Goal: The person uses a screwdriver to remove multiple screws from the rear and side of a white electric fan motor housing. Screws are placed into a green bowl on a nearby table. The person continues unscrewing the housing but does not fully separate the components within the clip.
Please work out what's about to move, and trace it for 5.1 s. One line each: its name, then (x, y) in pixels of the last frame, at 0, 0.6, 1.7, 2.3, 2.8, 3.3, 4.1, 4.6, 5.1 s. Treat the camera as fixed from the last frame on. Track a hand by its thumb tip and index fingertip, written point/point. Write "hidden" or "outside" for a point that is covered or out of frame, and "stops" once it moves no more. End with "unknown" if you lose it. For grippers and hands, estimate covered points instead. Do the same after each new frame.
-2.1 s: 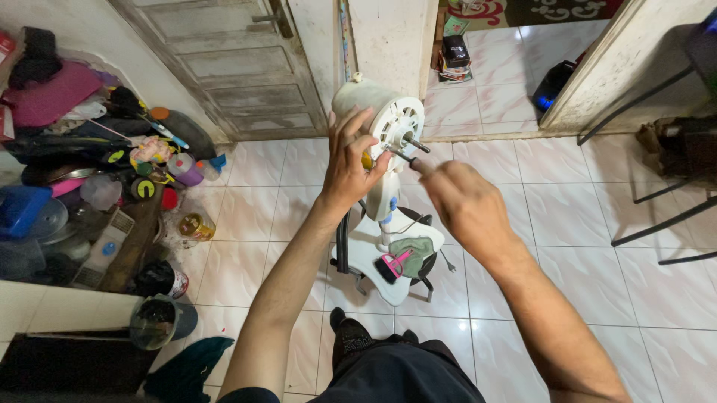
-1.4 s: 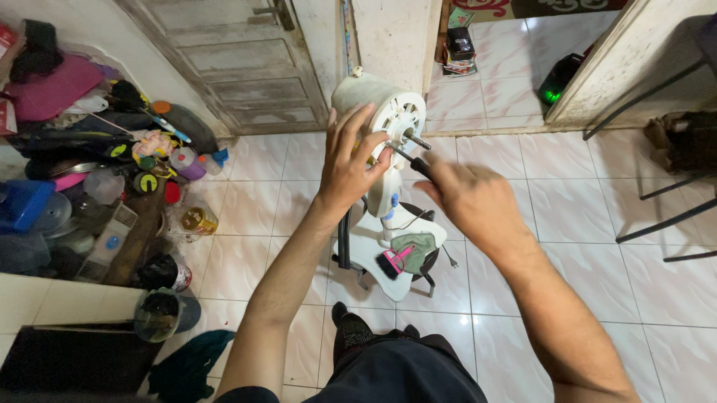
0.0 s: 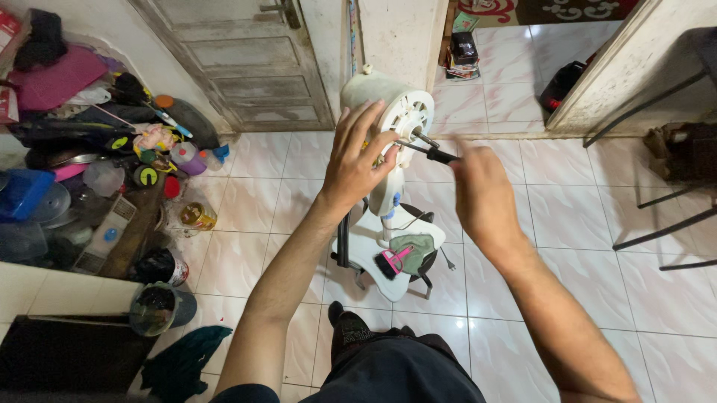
black-handled screwdriver: (435, 154) (423, 155) (425, 151) (428, 154) (427, 155) (419, 156) (435, 175) (444, 180) (447, 210)
left hand: (394, 149)/(394, 136) (390, 146)/(392, 133) (387, 145)/(389, 133) (390, 144)/(392, 133) (389, 143)/(389, 136) (386, 142)/(385, 133) (393, 142)/(377, 138) (390, 145)/(379, 135) (375, 153)/(377, 137)
right hand: (453, 164)/(452, 130) (440, 180)/(434, 161) (439, 168)/(442, 159) (439, 167)/(441, 137) (430, 165)/(442, 153) (437, 178)/(425, 159) (438, 185)/(445, 172) (447, 192)/(451, 181) (450, 223)/(452, 211)

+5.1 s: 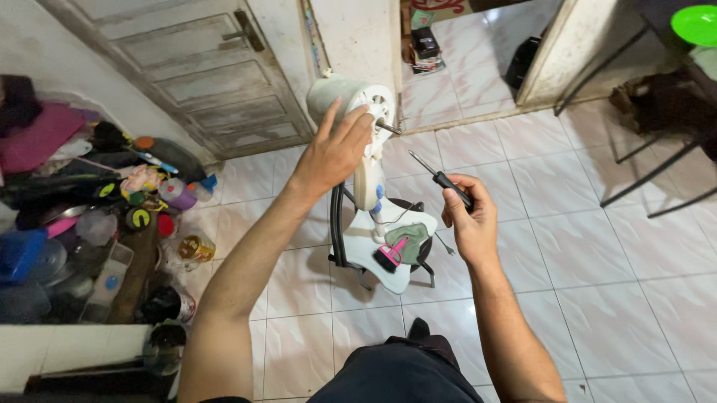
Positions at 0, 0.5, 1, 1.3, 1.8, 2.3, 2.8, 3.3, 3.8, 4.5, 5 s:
black-handled screwdriver: (441, 179) (447, 209) (463, 232) (519, 255) outside outside outside outside outside outside (599, 81)
small metal screw: hidden hidden (394, 208) (444, 215) (575, 203) (650, 148) hidden hidden hidden hidden hidden
left hand: (367, 138)/(366, 123) (352, 156)/(344, 149) (384, 207)/(392, 207) (438, 219)/(443, 209) (567, 197)/(573, 200) (643, 149)/(647, 149) (708, 69)/(706, 70) (715, 59)/(711, 59) (707, 66)/(702, 66) (647, 30)/(627, 24) (504, 140)/(494, 133)
right hand: (446, 190)/(446, 180) (452, 221)/(452, 210) (469, 244)/(466, 236) (525, 269)/(522, 260) outside/(709, 257) outside outside outside outside outside (611, 78)/(595, 89)

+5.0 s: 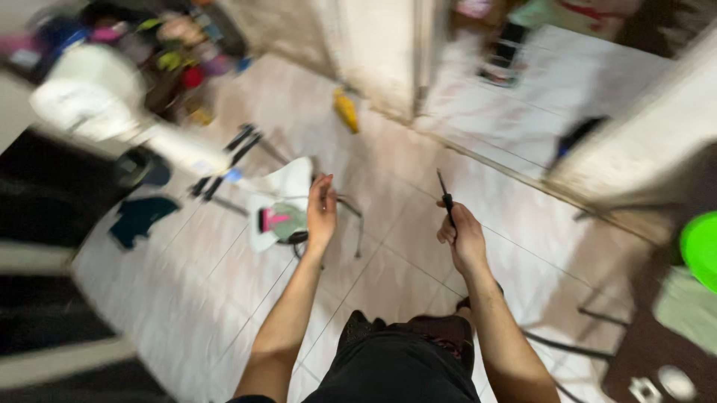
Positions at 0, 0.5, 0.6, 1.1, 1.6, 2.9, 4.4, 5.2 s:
black-handled screwdriver: (447, 200) (248, 189) (218, 180) (122, 115) (109, 100) (102, 105) (73, 104) (75, 106)
left hand: (332, 191)/(329, 178) (114, 224)/(100, 212) (93, 203)/(73, 188) (107, 120)/(32, 68) (103, 101)/(64, 50) (107, 98)/(58, 50) (103, 111)/(64, 68) (100, 110)/(63, 67)
right hand: (458, 207)/(439, 206) (259, 199)/(250, 201) (229, 191)/(220, 192) (134, 130)/(135, 120) (114, 115)/(118, 106) (105, 123)/(108, 106) (71, 118)/(86, 121) (66, 114)/(85, 110)

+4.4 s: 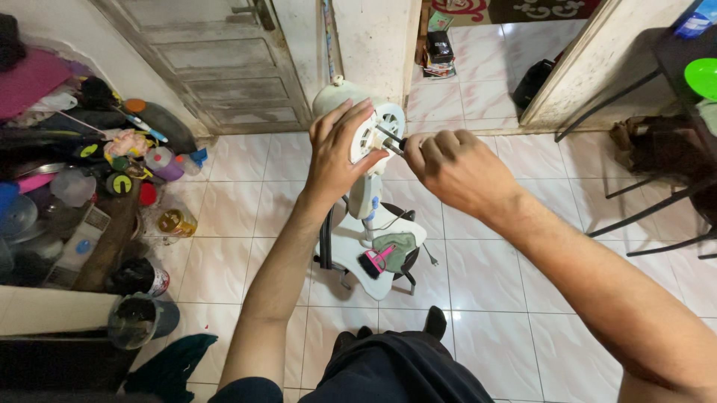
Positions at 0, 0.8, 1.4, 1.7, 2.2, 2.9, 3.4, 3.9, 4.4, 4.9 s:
black-handled screwdriver: (404, 143) (410, 144) (412, 137) (402, 146) (407, 159) (406, 136) (406, 138) (407, 138) (405, 138) (398, 141)
left hand: (386, 156)/(369, 110) (384, 156)/(368, 110) (369, 149)/(357, 106) (339, 162)/(352, 135) (373, 307)/(400, 324) (366, 137)/(356, 102) stops
right hand: (412, 159)/(428, 155) (410, 154)/(410, 148) (427, 139)/(423, 140) (403, 168)/(412, 136) (409, 179)/(426, 159) (424, 137)/(419, 117) (425, 131)/(426, 150) (424, 133)/(417, 121) (424, 138)/(424, 147) (406, 151)/(412, 138)

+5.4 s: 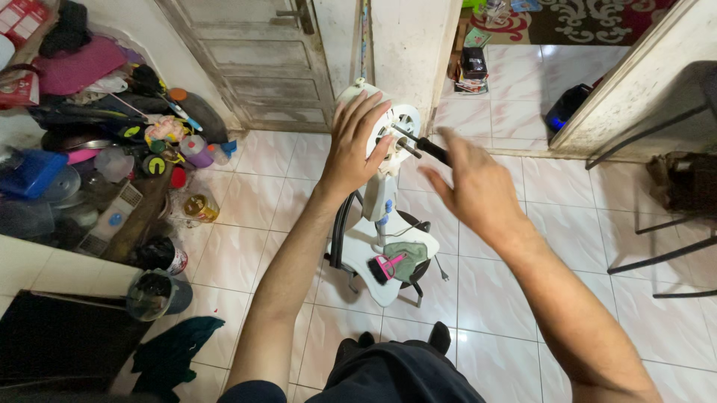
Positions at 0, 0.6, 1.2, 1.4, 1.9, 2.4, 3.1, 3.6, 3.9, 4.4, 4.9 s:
right hand: (429, 169)/(446, 134) (421, 174)/(436, 144) (433, 169)/(428, 140) (448, 144)/(442, 167) (445, 144)/(444, 126) (432, 165)/(433, 139) (431, 161)/(444, 141) (425, 168)/(420, 135) (435, 153)/(436, 133) (444, 133)/(445, 143) (441, 138)/(436, 122)

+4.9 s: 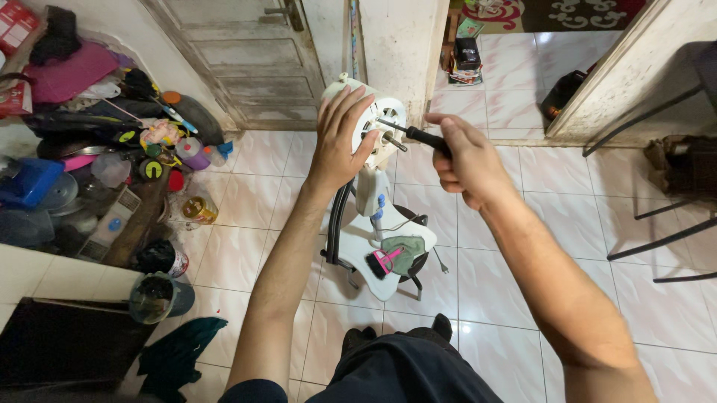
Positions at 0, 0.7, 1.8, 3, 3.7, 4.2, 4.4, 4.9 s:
black-handled screwdriver: (414, 133) (407, 133) (406, 135) (385, 131) (391, 131) (430, 134) (435, 132) (454, 135)
small metal screw: (378, 120) (378, 120) (376, 120) (361, 121) (363, 117) (364, 121) stops
left hand: (375, 133)/(368, 97) (375, 132)/(369, 96) (374, 129)/(369, 99) (361, 132)/(359, 115) (362, 128)/(359, 111) (359, 129)/(358, 118) (359, 133)/(363, 121) (364, 132)/(358, 125)
right hand: (430, 132)/(425, 117) (414, 153)/(416, 135) (409, 147)/(427, 142) (403, 151)/(390, 128) (402, 148)/(409, 137) (438, 144)/(445, 128) (445, 142)/(451, 128) (462, 147)/(468, 136)

